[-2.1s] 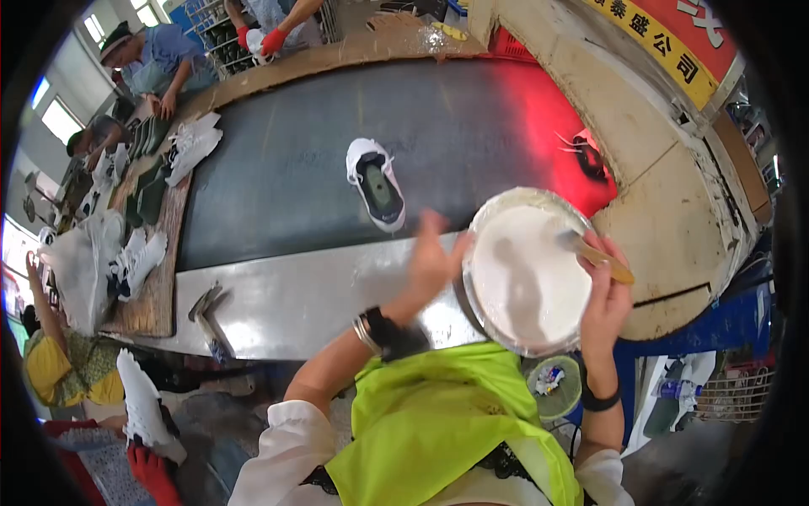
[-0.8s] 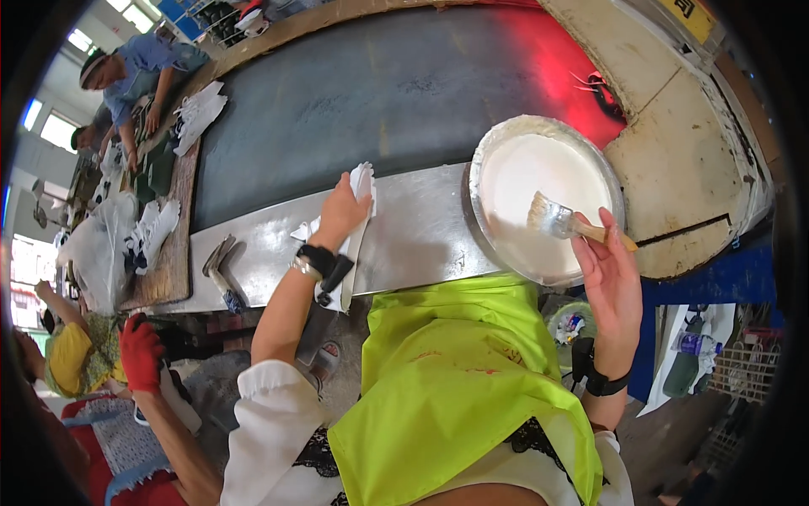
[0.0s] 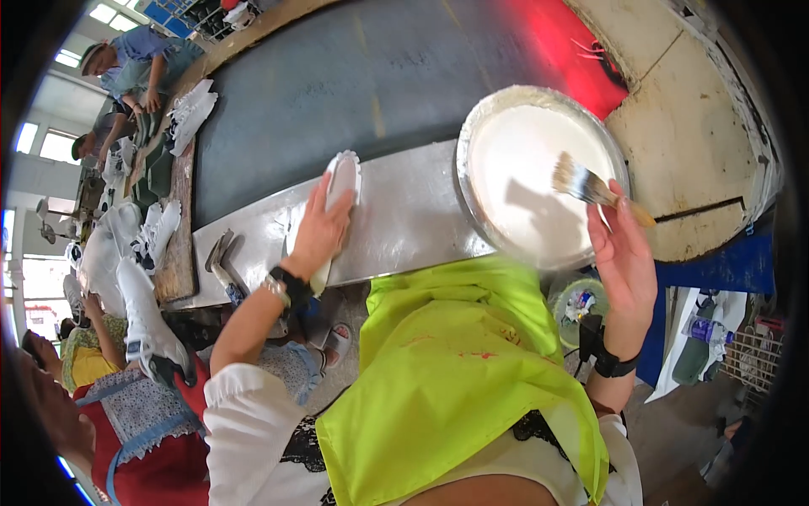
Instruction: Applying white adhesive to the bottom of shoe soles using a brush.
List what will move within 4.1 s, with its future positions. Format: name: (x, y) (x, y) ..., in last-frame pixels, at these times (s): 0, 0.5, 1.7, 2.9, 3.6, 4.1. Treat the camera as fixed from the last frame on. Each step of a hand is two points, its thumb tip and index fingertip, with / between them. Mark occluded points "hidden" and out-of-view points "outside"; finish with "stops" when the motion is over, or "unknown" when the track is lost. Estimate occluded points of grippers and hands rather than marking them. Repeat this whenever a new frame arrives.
wooden-handled glue brush: (597, 190) (550, 164) (458, 133) (421, 144) (412, 168) (453, 188)
white sneaker on green last: (329, 218) (322, 217) (413, 233) (409, 240) (416, 254) (394, 229)
left hand: (336, 218)/(345, 189) (326, 245)/(300, 198) (428, 266)/(407, 222) (440, 259)/(405, 216) (447, 262)/(406, 218) (417, 261)/(403, 223)
right hand: (628, 201)/(607, 184) (554, 158)/(551, 152) (456, 125)/(450, 126) (416, 149)/(418, 147) (411, 185)/(415, 183) (447, 194)/(448, 187)

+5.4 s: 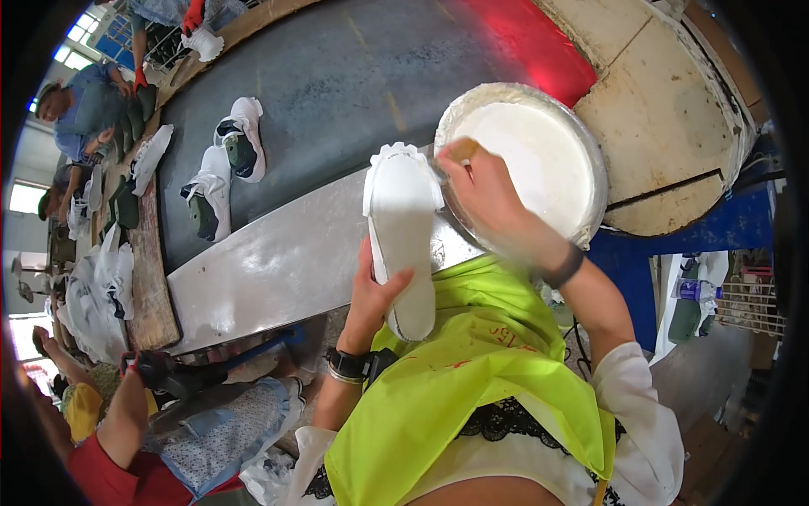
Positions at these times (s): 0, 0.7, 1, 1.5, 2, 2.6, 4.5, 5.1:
wooden-handled glue brush: (453, 157) (443, 211) (537, 181) (568, 156) (630, 88) (644, 209) (447, 158) (469, 154)
white sneaker on green last: (403, 238) (383, 222) (406, 9) (427, 4) (493, 20) stops
white sneaker on green last: (241, 139) (241, 139) (241, 139) (241, 139) (241, 139) (314, 176) (421, 249) (415, 238)
left hand: (411, 271)/(388, 230) (382, 247)/(377, 223) (389, 74)/(385, 72) (436, 39)/(417, 35) (320, 61)/(323, 48) (279, 183)/(273, 174) (425, 279)/(395, 247) (419, 277)/(393, 242)
right hand: (445, 158)/(445, 155) (441, 216)/(438, 214) (539, 182)/(531, 175) (578, 153)/(569, 152) (643, 90)/(627, 84) (659, 213)/(643, 195) (443, 166)/(438, 165) (468, 163)/(463, 162)

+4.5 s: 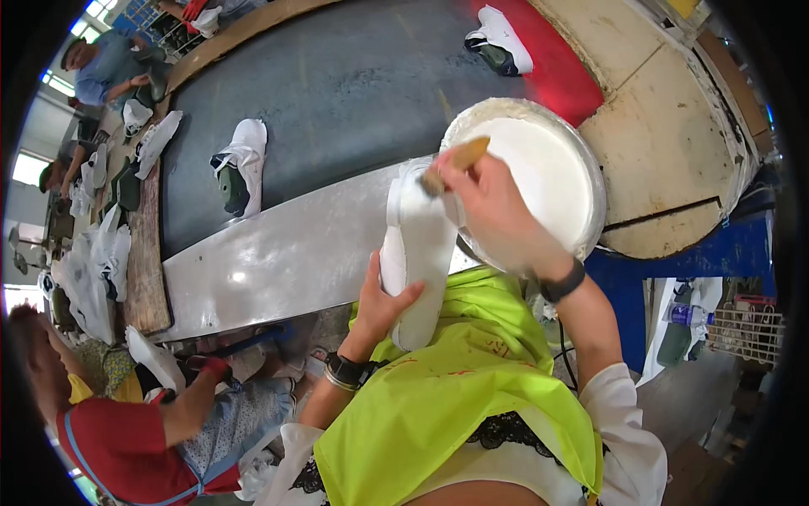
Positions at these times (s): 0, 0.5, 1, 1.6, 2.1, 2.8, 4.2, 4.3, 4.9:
wooden-handled glue brush: (450, 167) (472, 164) (440, 158) (408, 160) (473, 221) (417, 148) (562, 171) (564, 176) (553, 184)
white sneaker on green last: (418, 253) (413, 244) (418, 250) (419, 258) (413, 248) (409, 256) (474, 42) stops
white sneaker on green last: (240, 167) (240, 167) (240, 167) (240, 167) (240, 167) (240, 167) (240, 167) (263, 121) (243, 155)
left hand: (420, 284)/(392, 250) (414, 281)/(391, 246) (424, 281)/(390, 248) (428, 279)/(386, 246) (420, 279)/(390, 246) (411, 275)/(393, 245) (374, 109)/(348, 77) (323, 143)/(295, 106) (272, 174)/(231, 167)
right hand: (446, 174)/(441, 173) (470, 173)/(466, 171) (436, 167)/(433, 161) (404, 173)/(407, 169) (473, 215)/(473, 212) (416, 149)/(418, 148) (570, 173)/(562, 165) (573, 175)/(564, 167) (562, 178)/(552, 169)

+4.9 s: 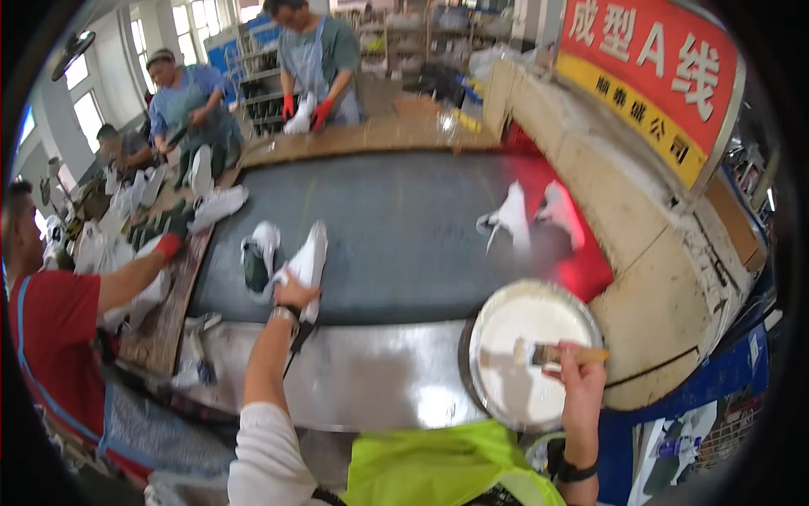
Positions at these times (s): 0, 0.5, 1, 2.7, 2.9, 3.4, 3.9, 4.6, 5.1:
wooden-handled glue brush: (560, 354) (581, 384) (562, 355) (493, 339) (444, 352) (476, 325) (524, 348) (445, 391) (432, 360)
white sneaker on green last: (301, 269) (339, 390) (365, 391) (418, 399) (419, 408) (427, 400) (422, 402) (425, 406) (426, 412)
left hand: (311, 292)/(275, 269) (340, 420)/(301, 377) (383, 394)/(381, 359) (414, 421)/(408, 395) (418, 428)/(407, 398) (427, 433)/(408, 394) (408, 428)/(405, 403) (416, 430)/(408, 399) (427, 431)/(407, 393)
right hand: (567, 350)/(561, 342) (588, 379)/(579, 369) (567, 347)/(561, 341) (502, 334)/(496, 328) (445, 357)/(441, 352) (467, 327)/(468, 325) (519, 346)/(521, 348) (446, 390)/(442, 386) (430, 352)/(436, 352)

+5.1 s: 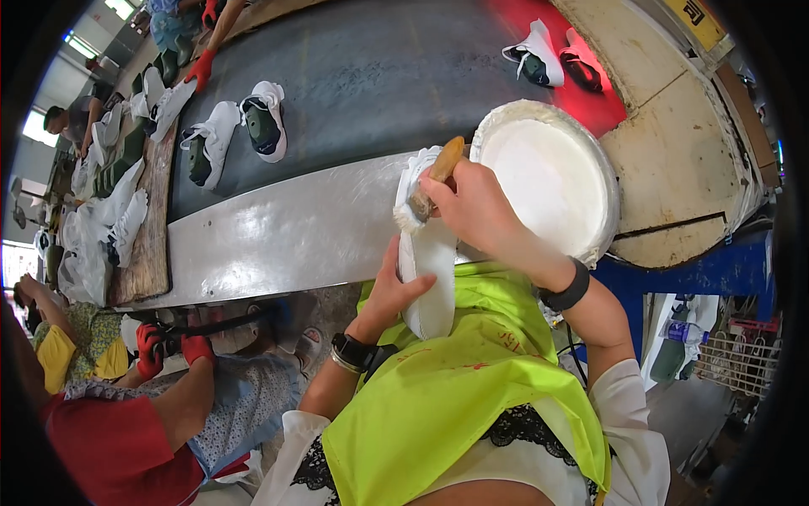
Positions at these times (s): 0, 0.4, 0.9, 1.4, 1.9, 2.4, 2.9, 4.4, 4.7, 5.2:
wooden-handled glue brush: (430, 185) (466, 144) (463, 157) (460, 133) (589, 173) (605, 165) (596, 162) (601, 240) (598, 244) (540, 175)
white sneaker on green last: (426, 245) (423, 241) (416, 242) (425, 239) (478, 56) (508, 42) (530, 55) stops
white sneaker on green last: (264, 120) (264, 120) (264, 120) (264, 120) (264, 120) (264, 120) (275, 91) (419, 212) (361, 257) (414, 246)
left hand: (433, 277)/(407, 235) (426, 281)/(408, 238) (415, 283)/(405, 248) (423, 278)/(408, 239) (464, 74)/(452, 72) (492, 60)/(464, 51) (301, 113)/(266, 120) (333, 229)/(365, 187) (315, 284)/(309, 226) (389, 289)/(405, 285)
right hand: (426, 173)/(433, 176) (466, 144)/(466, 144) (465, 163)/(462, 160) (452, 130)/(458, 139) (589, 171)/(584, 164) (611, 166)/(604, 162) (613, 153)/(601, 151) (621, 235)/(603, 225) (613, 235)/(598, 226) (538, 180)/(544, 182)

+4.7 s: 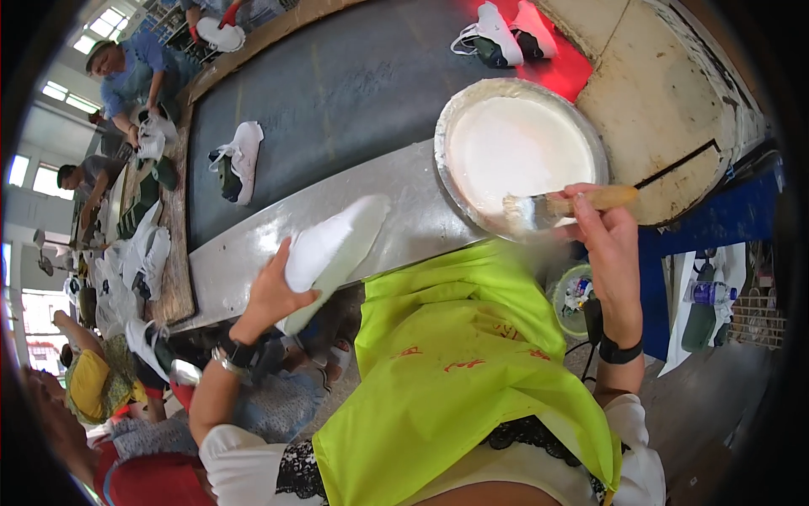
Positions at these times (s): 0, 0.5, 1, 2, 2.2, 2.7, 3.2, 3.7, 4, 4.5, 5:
wooden-handled glue brush: (566, 205) (513, 150) (530, 145) (447, 145) (422, 185) (451, 166) (420, 129) (451, 145) (470, 188) (523, 144) (527, 161)
white sneaker on green last: (329, 257) (390, 244) (407, 238) (427, 240) (424, 244) (424, 242) (416, 240) (398, 240) (394, 242) (388, 222) (423, 198)
left hand: (309, 289)/(297, 239) (379, 286)/(399, 282) (410, 289)/(395, 259) (430, 291)/(398, 249) (431, 289)/(397, 250) (427, 291)/(399, 251) (419, 293)/(398, 254) (403, 294)/(392, 262) (398, 294)/(392, 265) (386, 284)/(384, 253) (418, 258)/(405, 217)
right hand: (579, 192)/(564, 186) (511, 156)/(520, 156) (530, 137)/(528, 136) (445, 144)/(451, 147) (414, 180)/(432, 187) (449, 171)/(449, 166) (413, 130)/(420, 133) (454, 148)/(455, 150) (472, 175)/(474, 178) (520, 146)/(520, 145) (518, 162)/(520, 153)

